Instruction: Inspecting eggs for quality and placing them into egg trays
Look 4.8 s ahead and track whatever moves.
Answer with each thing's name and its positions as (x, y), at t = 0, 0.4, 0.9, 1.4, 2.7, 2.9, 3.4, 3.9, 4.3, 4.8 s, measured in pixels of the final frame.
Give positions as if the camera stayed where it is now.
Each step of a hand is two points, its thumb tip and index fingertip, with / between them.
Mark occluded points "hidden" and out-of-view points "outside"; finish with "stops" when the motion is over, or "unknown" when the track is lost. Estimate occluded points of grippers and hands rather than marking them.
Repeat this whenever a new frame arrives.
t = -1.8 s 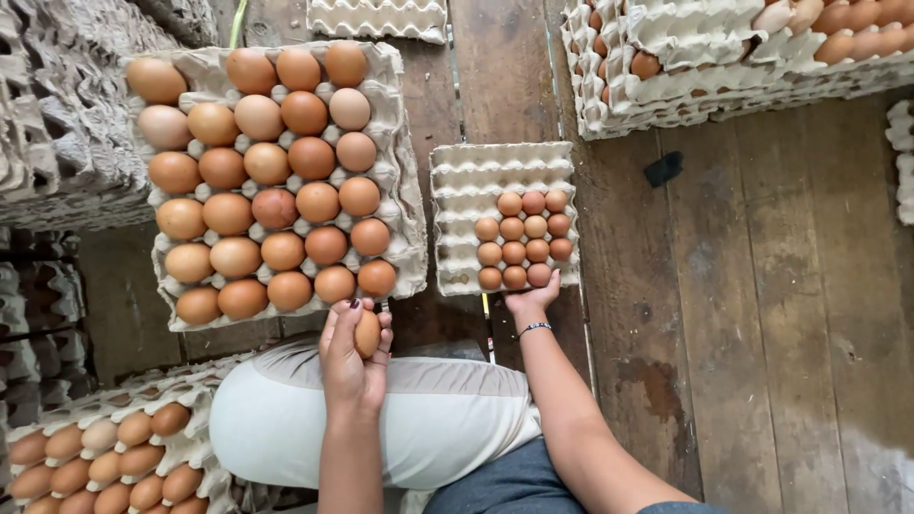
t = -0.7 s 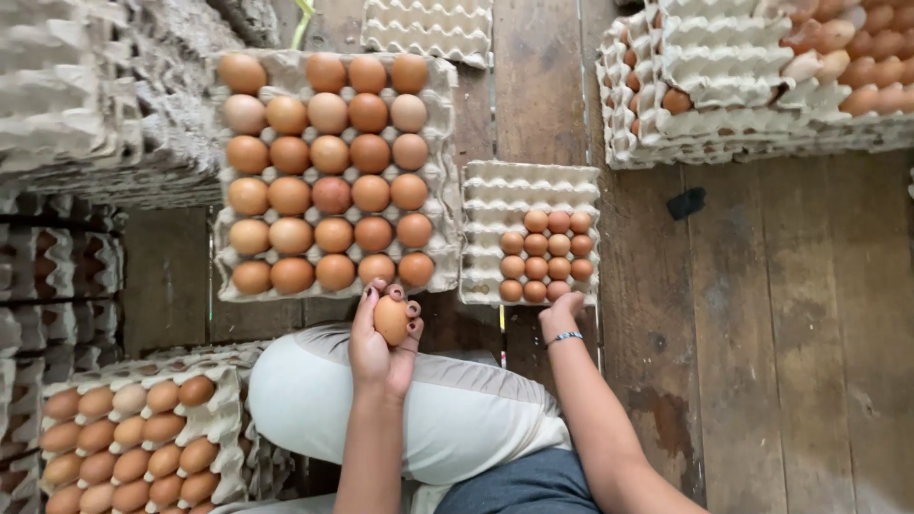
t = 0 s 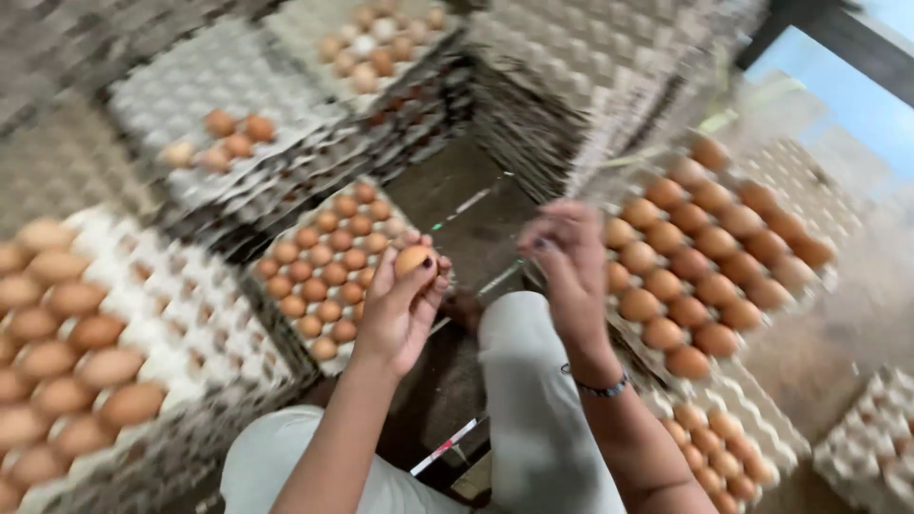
brown speckled egg: (414, 261) (268, 257) (291, 243) (298, 238) (343, 191) (341, 193) (409, 191) (472, 218) (473, 211) (447, 196)
left hand: (426, 265)/(420, 245) (213, 234)/(242, 252) (228, 224)/(246, 216) (221, 215)/(245, 201) (325, 180)/(350, 178) (328, 176)/(355, 174) (399, 178)/(402, 170) (468, 204)/(473, 202) (469, 194)/(473, 192) (435, 178)/(451, 178)
right hand: (539, 255)/(544, 221) (277, 245)/(269, 235) (278, 239)/(281, 229) (293, 235)/(290, 227) (324, 195)/(319, 166) (328, 205)/(321, 170) (576, 350)/(565, 339) (602, 453)/(627, 440) (625, 445)/(669, 438) (825, 428)/(890, 441)

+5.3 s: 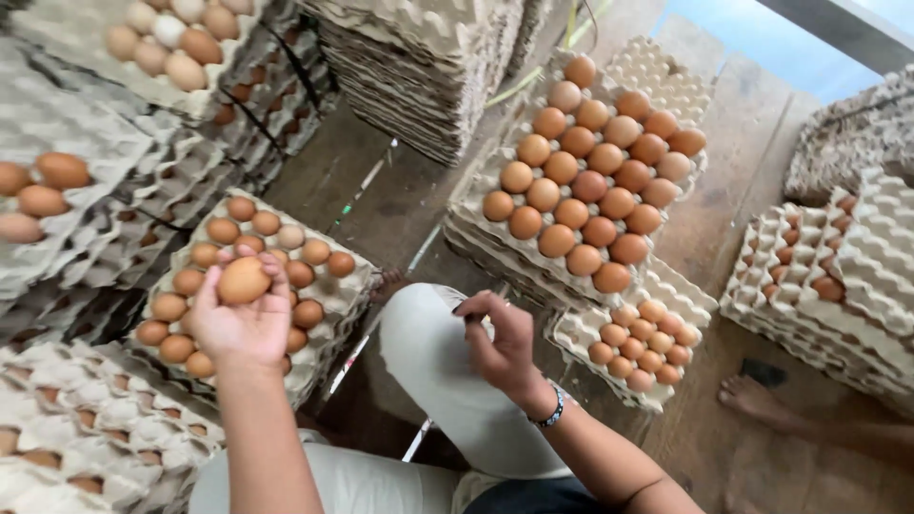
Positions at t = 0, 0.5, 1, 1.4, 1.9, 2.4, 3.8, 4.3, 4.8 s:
brown speckled egg: (243, 281) (212, 293) (177, 329) (178, 308) (193, 334) (199, 330) (204, 298) stops
left hand: (211, 265)/(221, 258) (175, 269)/(183, 272) (127, 317)/(140, 314) (140, 301)/(146, 289) (166, 326)/(171, 318) (171, 324)/(176, 315) (172, 290)/(185, 279) (180, 290)/(193, 279) (180, 288)/(196, 279)
right hand: (469, 321)/(453, 316) (246, 312)/(223, 306) (169, 208)/(160, 204) (211, 75)/(208, 77) outside outside outside (153, 36)/(163, 39) (235, 14)/(232, 5)

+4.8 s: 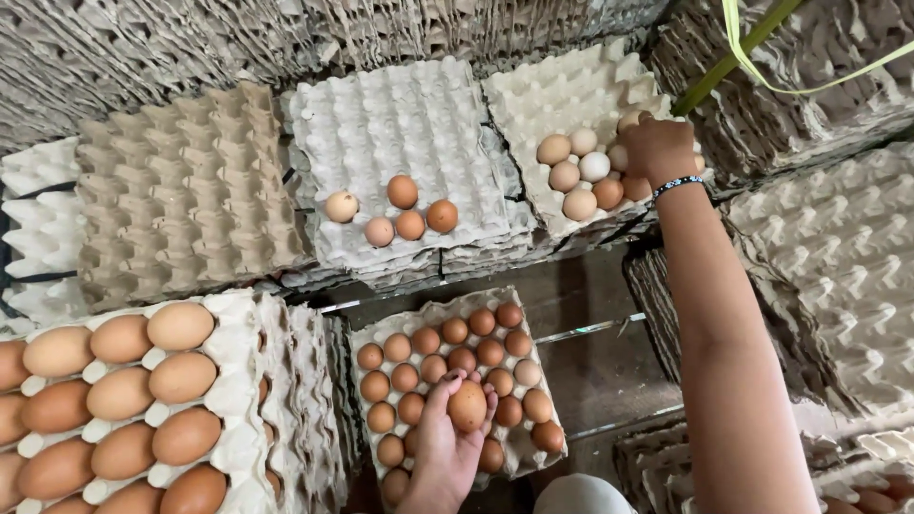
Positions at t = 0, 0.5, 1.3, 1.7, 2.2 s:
pale tan egg: hidden hidden (687, 194) (647, 278) (669, 356)
cream white egg: hidden hidden (703, 134) (635, 231) (675, 311)
right hand: (637, 153)/(638, 142) (623, 141)/(638, 142) (720, 157)/(679, 128) (663, 231)/(632, 209) (699, 317)/(667, 291)

